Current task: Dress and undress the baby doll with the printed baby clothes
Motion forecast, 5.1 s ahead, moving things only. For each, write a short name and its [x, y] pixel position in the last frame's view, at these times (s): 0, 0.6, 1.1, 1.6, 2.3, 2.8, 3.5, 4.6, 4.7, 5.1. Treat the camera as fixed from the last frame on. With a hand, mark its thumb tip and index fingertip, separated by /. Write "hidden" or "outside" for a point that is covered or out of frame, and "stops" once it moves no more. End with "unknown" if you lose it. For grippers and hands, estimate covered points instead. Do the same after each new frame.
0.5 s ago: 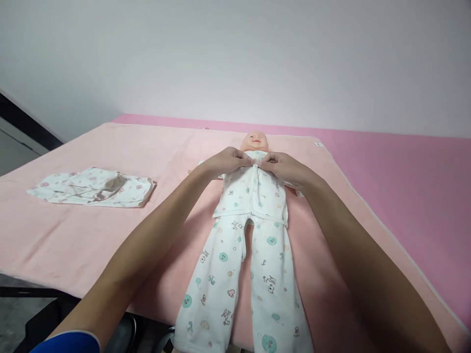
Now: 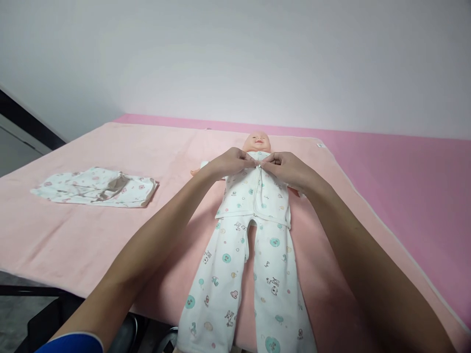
green-printed baby shirt: [255, 189] [254, 188] [255, 189] [256, 189] [256, 184] [252, 179] [250, 190] stops
green-printed baby pants: [249, 277] [249, 277] [249, 277] [249, 277] [249, 277] [249, 277] [248, 273] [245, 332] [243, 328] outside
left hand: [259, 165]/[250, 169] [260, 157]/[252, 159] [259, 152]/[250, 157] [257, 149]/[251, 157] [253, 204]/[245, 181] [203, 173]/[202, 186] [255, 188]/[241, 173] [230, 294]/[222, 241] unknown
right hand: [260, 165]/[266, 172] [261, 152]/[266, 158] [258, 153]/[263, 160] [258, 153]/[264, 159] [265, 205]/[266, 187] [305, 192]/[308, 195] [270, 191]/[276, 178] [261, 281]/[274, 233] [260, 282]/[274, 227] [275, 331]/[279, 270]

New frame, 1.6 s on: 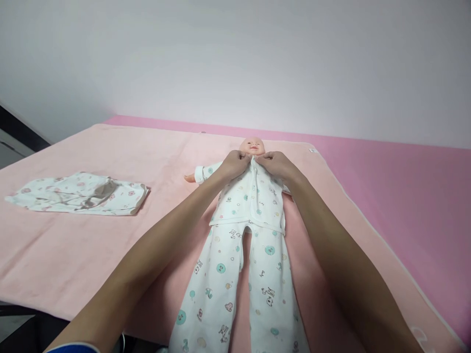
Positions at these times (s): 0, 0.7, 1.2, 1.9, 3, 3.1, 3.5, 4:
green-printed baby shirt: [250, 195] [251, 191] [246, 186] [245, 197] stops
green-printed baby pants: [243, 284] [243, 284] [243, 284] [243, 291] outside outside outside outside
left hand: [252, 155]/[245, 163] [248, 212]/[240, 188] [197, 179]/[195, 193] [250, 194]/[236, 179] [224, 307]/[216, 250] unknown
right hand: [253, 159]/[259, 164] [259, 212]/[260, 194] [298, 199]/[301, 202] [264, 198]/[270, 185] [256, 292]/[269, 241] [255, 292]/[268, 235] [270, 343]/[274, 279] outside

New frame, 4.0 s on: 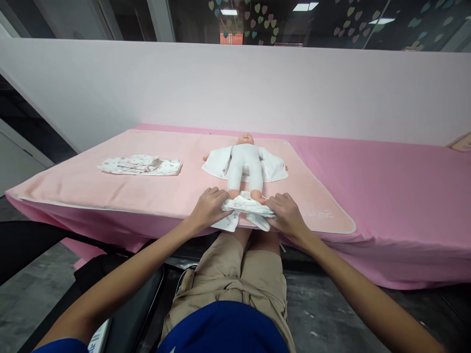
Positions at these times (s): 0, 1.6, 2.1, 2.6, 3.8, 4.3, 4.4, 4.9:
green-printed baby pants: [244, 210] [247, 171] [252, 160] [247, 123] hidden [129, 184] stops
left hand: [235, 209]/[226, 205] [235, 111]/[224, 107] [282, 60]/[267, 95] [260, 57]/[249, 49] unknown
right hand: [262, 209]/[266, 211] [287, 119]/[298, 119] [249, 79]/[261, 76] [238, 177]/[251, 143] [199, 175]/[202, 174] [235, 154]/[235, 148] [232, 154]/[233, 149] [230, 156]/[232, 149]

